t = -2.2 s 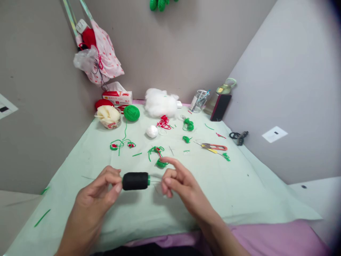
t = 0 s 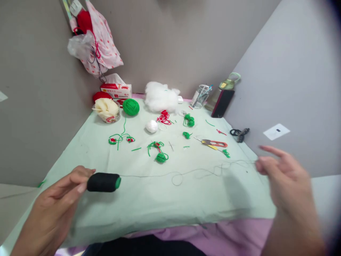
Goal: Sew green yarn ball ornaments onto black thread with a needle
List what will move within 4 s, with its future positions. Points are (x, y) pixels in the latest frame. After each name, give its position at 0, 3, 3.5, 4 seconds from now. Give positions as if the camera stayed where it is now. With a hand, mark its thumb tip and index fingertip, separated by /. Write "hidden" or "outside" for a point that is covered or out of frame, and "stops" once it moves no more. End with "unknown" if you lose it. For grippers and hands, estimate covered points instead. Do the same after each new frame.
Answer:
black thread spool with green core: (103, 182) hidden hidden (127, 188)
length of black thread: (197, 173) hidden hidden (181, 179)
right hand: (260, 156)/(259, 147) (247, 153)/(242, 146) (260, 146)/(260, 147) (215, 167)/(205, 154)

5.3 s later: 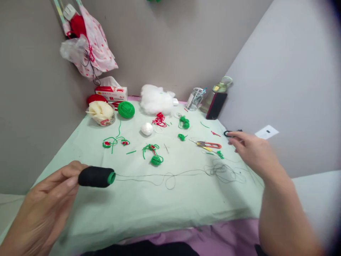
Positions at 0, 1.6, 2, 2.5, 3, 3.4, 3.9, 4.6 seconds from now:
black thread spool with green core: hidden (88, 166) (93, 182) (92, 188) (148, 154) (213, 128) (212, 132) (212, 132)
red-handled thread snips: (208, 145) (216, 130) (162, 157) (133, 162) (165, 154) (221, 131) (199, 134) (197, 137)
length of black thread: hidden (221, 172) (221, 172) (221, 172) (221, 172) (221, 172) (221, 172) (211, 174)
right hand: (230, 139)/(225, 136) (218, 136)/(215, 137) (165, 158)/(159, 153) (131, 169)/(139, 162) (151, 160)/(148, 152) (212, 131)/(215, 129) (194, 135)/(196, 135) (132, 172)/(136, 172)

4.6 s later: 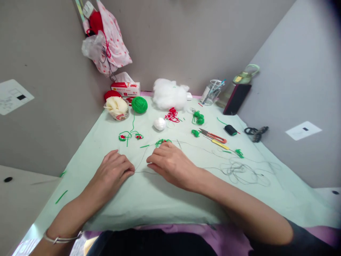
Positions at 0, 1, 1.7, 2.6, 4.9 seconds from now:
length of black thread: (239, 172) (273, 161) (274, 162) (184, 146) (155, 160)
left hand: (133, 169)/(132, 173) (157, 132)/(157, 134) (157, 136)/(156, 141) (107, 142)/(108, 143) (109, 160)/(107, 150)
right hand: (147, 165)/(150, 165) (167, 135)/(169, 144) (160, 143)/(162, 150) (227, 140)/(226, 148) (233, 152)/(231, 164)

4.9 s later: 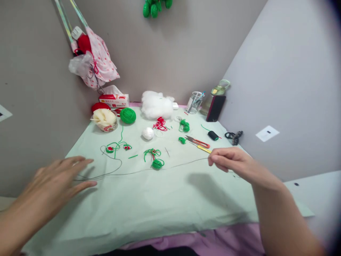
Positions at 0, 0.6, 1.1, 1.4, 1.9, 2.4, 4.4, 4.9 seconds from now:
length of black thread: (141, 170) (149, 170) (136, 163) (112, 173) (103, 175) (135, 171) (107, 175) (112, 174)
left hand: (94, 174)/(93, 164) (117, 172)/(117, 180) unknown
right hand: (210, 156)/(211, 168) (193, 166)/(194, 177) (205, 165)/(208, 173) (208, 162)/(212, 171) (178, 170)/(178, 178) (192, 165)/(183, 161) (136, 204)/(130, 197) (241, 148)/(240, 158)

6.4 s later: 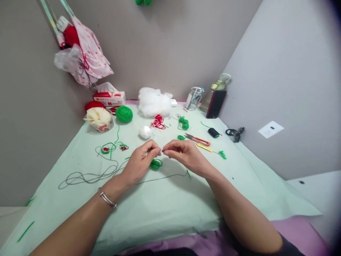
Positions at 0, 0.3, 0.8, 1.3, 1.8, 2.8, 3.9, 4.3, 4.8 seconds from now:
left hand: (160, 148)/(159, 156) (162, 150)/(159, 155) (157, 144)/(155, 156) (154, 143)/(152, 152) (160, 153)/(163, 150) (160, 149)/(160, 152) (165, 155)/(164, 157) stops

